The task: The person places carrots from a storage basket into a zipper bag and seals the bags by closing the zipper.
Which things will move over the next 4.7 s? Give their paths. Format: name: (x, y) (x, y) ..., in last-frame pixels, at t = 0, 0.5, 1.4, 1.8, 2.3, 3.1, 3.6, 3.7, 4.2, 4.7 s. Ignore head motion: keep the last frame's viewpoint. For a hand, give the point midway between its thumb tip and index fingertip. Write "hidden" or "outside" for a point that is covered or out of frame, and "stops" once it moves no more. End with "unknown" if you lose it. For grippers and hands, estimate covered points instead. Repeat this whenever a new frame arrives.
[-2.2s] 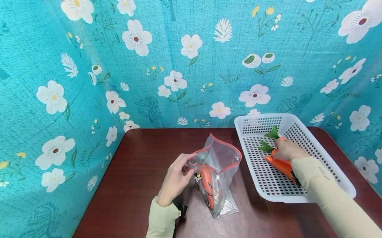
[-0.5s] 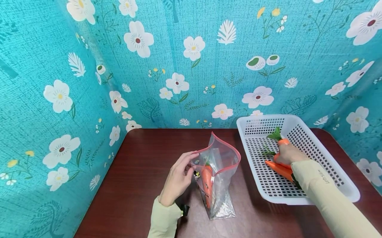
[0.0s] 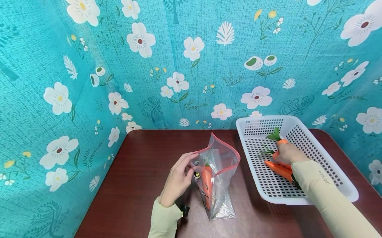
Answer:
orange carrot with green leaves: (277, 156) (278, 153) (278, 152) (272, 150) (266, 145) (253, 141) (243, 140) (241, 140) (231, 141) (224, 149)
right hand: (280, 158) (280, 151) (276, 139) (276, 137) (273, 131) (262, 125) (253, 121) (252, 122) (242, 124) (232, 132)

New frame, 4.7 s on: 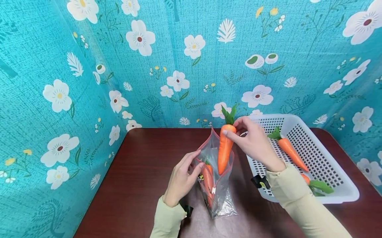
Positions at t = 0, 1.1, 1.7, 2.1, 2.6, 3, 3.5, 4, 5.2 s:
clear zipper bag with red seal: (215, 174) (216, 176) (215, 173) (213, 170) (211, 167) (210, 168) (212, 170) stops
orange carrot with green leaves: (226, 147) (215, 163) (214, 181) stops
left hand: (205, 159) (205, 159) (204, 158) (198, 153) (191, 151) (188, 151) (193, 153) (197, 156) (199, 157)
right hand: (233, 130) (222, 145) (230, 145) (235, 143) (237, 139) (238, 136) (238, 141) (240, 145) (281, 120)

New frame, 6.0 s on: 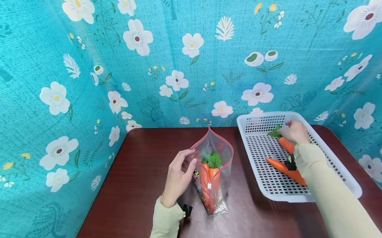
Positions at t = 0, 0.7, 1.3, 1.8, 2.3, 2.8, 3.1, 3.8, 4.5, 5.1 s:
orange carrot with green leaves: (288, 145) (287, 145) (286, 148) (287, 151) (288, 153) (288, 153) (288, 153) (289, 152) (290, 149) (290, 146)
right hand: (286, 127) (288, 138) (285, 142) (286, 145) (288, 147) (288, 147) (289, 148) (289, 144) (288, 138) (287, 133)

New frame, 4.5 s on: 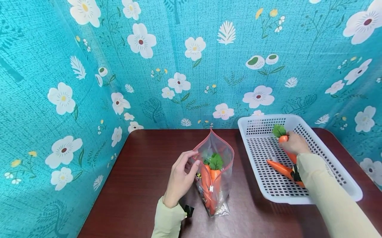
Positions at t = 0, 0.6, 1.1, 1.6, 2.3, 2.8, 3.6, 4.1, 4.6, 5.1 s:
orange carrot with green leaves: (289, 150) (290, 146) (287, 145) (283, 141) (276, 138) (271, 138) (265, 135) (260, 133) (254, 132) (248, 131)
right hand: (288, 140) (288, 135) (288, 133) (289, 129) (285, 127) (278, 126) (273, 123) (267, 120) (264, 117) (258, 116)

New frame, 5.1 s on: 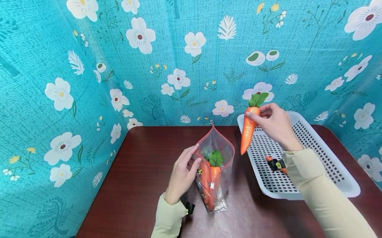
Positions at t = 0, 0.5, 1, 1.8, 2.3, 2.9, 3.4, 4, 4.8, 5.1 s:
orange carrot with green leaves: (248, 128) (241, 128) (234, 130) (225, 137) (222, 142) (218, 147) (216, 153) (214, 172) stops
right hand: (258, 113) (251, 112) (244, 114) (233, 120) (228, 125) (223, 132) (222, 137) (227, 137) (237, 136) (236, 138)

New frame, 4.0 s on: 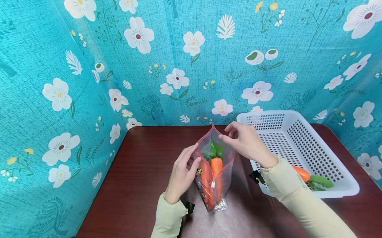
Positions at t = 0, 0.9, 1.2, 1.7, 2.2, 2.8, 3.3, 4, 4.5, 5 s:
right hand: (226, 136) (236, 135) (235, 137) (240, 139) (259, 132) (277, 141) (283, 156) (289, 166) stops

